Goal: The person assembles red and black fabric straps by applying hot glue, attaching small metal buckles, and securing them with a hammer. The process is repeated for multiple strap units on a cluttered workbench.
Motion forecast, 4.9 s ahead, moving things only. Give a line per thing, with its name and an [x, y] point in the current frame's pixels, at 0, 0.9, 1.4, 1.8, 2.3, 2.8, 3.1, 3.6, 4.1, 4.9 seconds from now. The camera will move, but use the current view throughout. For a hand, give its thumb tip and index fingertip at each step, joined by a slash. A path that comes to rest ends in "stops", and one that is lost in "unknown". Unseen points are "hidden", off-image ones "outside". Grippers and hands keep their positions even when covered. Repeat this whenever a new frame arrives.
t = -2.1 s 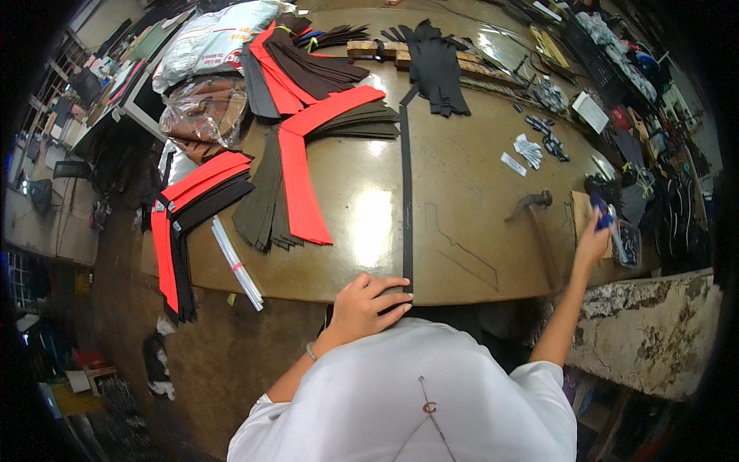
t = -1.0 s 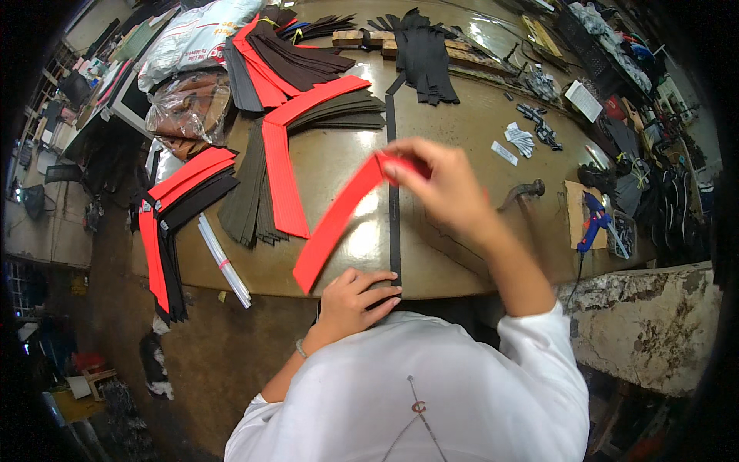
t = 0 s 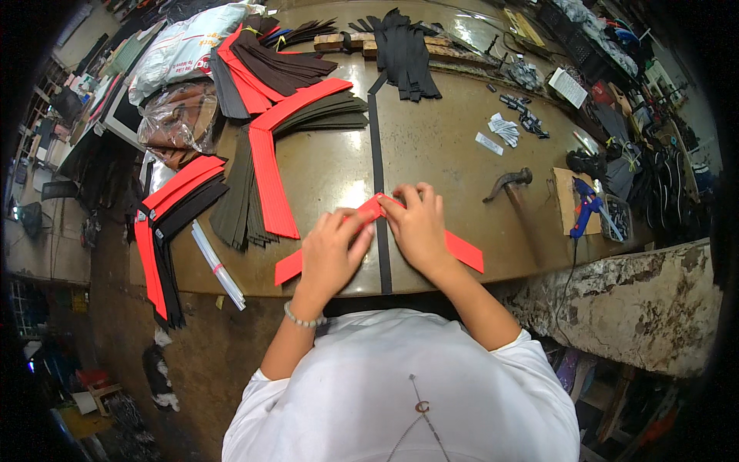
blue hot glue gun: [588, 203] [442, 191] [432, 189] [430, 206] [573, 190] [586, 218] stops
red V-shaped fabric strap: [380, 204] [385, 207] [385, 207] [385, 207] [383, 208] [389, 210] stops
long black fabric strip: [379, 185] [379, 185] [379, 185] [379, 185] [379, 185] [379, 185] [379, 185] [379, 185] [379, 185] [395, 193]
small gray folded tag: hidden hidden hidden hidden hidden hidden hidden [427, 210] [385, 227] [388, 215]
left hand: [374, 239]/[374, 225] [371, 227]/[371, 210] [371, 227]/[372, 211] [372, 226]/[372, 211] [369, 226]/[364, 207] [376, 229]/[372, 211] [376, 230]/[372, 212] [379, 229]/[374, 214] [385, 231]/[378, 231] [386, 217]/[381, 205]
right hand: [387, 213]/[387, 199] [435, 204]/[449, 186] [420, 199]/[440, 175] [419, 217]/[439, 196] [560, 189]/[561, 197] [536, 135]/[539, 134] [521, 127]/[528, 127] [442, 207]/[430, 188] [415, 229]/[410, 211] [392, 280]/[384, 259]

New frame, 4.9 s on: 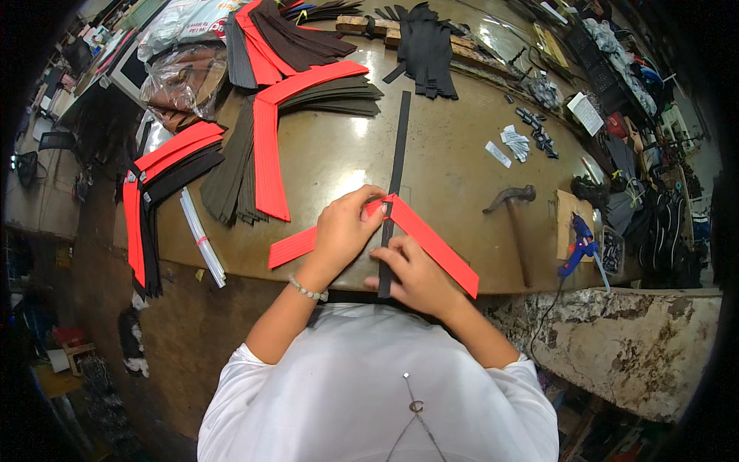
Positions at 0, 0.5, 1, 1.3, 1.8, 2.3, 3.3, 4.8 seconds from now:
long black fabric strip: [395, 188] [399, 176] [401, 158] [400, 158] [401, 156] [410, 162] [410, 162] [393, 209]
claw hammer with wooden handle: [516, 225] [516, 225] [516, 225] [516, 225] [516, 225] [517, 219] [512, 204] [524, 211]
left hand: [382, 211]/[379, 198] [383, 213]/[383, 202] [392, 215]/[392, 195] [382, 208]/[386, 195] [380, 213]/[382, 201] [367, 223]/[369, 211] [379, 234]/[371, 220] [386, 205]/[384, 199]
right hand: [379, 276]/[375, 255] [396, 195]/[400, 192] [404, 172]/[411, 157] [410, 236]/[395, 211] [409, 242]/[394, 214] [505, 215]/[524, 205] [500, 209]/[511, 203] [416, 209]/[400, 177]

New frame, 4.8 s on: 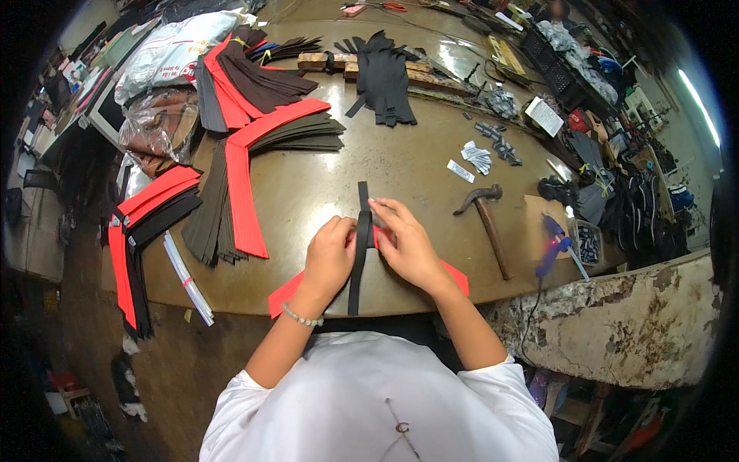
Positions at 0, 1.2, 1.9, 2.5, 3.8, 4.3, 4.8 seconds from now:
blue hot glue gun: [553, 243] [558, 240] [415, 209] [453, 236] [555, 235] stops
long black fabric strip: [363, 237] [376, 265] stops
left hand: [358, 234]/[355, 228] [359, 230]/[356, 224] [360, 247]/[360, 241] [356, 243]/[355, 231] [371, 254]/[376, 246] [357, 260]/[365, 247] [367, 252]/[365, 249]
right hand: [386, 235]/[367, 206] [552, 245]/[561, 254] [407, 219]/[424, 204] [460, 247]/[461, 237] [383, 251]/[375, 237] [383, 255]/[365, 257] [381, 256]/[374, 248]

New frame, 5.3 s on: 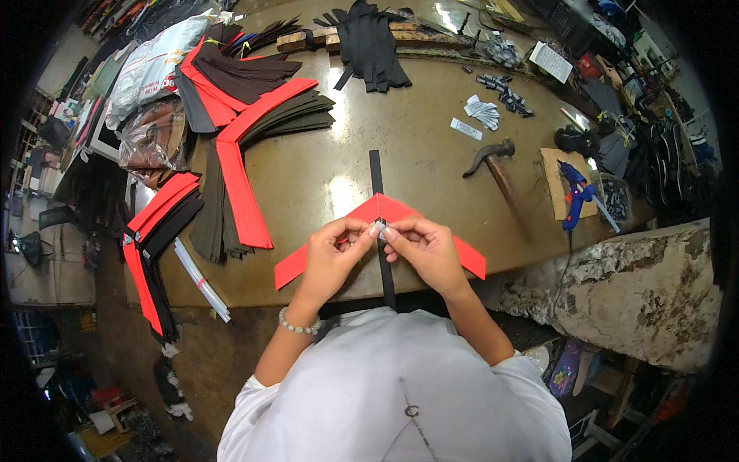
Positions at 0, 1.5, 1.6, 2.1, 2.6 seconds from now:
long black fabric strip: [382, 246] [382, 246] [382, 246] [376, 199] [346, 165]
small gray folded tag: [380, 229] [382, 203] [387, 205] [387, 211] [387, 211]
left hand: [374, 230]/[371, 231] [373, 214]/[363, 204] [372, 214]/[360, 201] [378, 215]/[369, 201] [376, 220]/[377, 198]
right hand: [388, 233]/[383, 229] [387, 211]/[401, 213] [390, 214]/[400, 210] [386, 177]/[384, 173] [410, 237]/[393, 217]

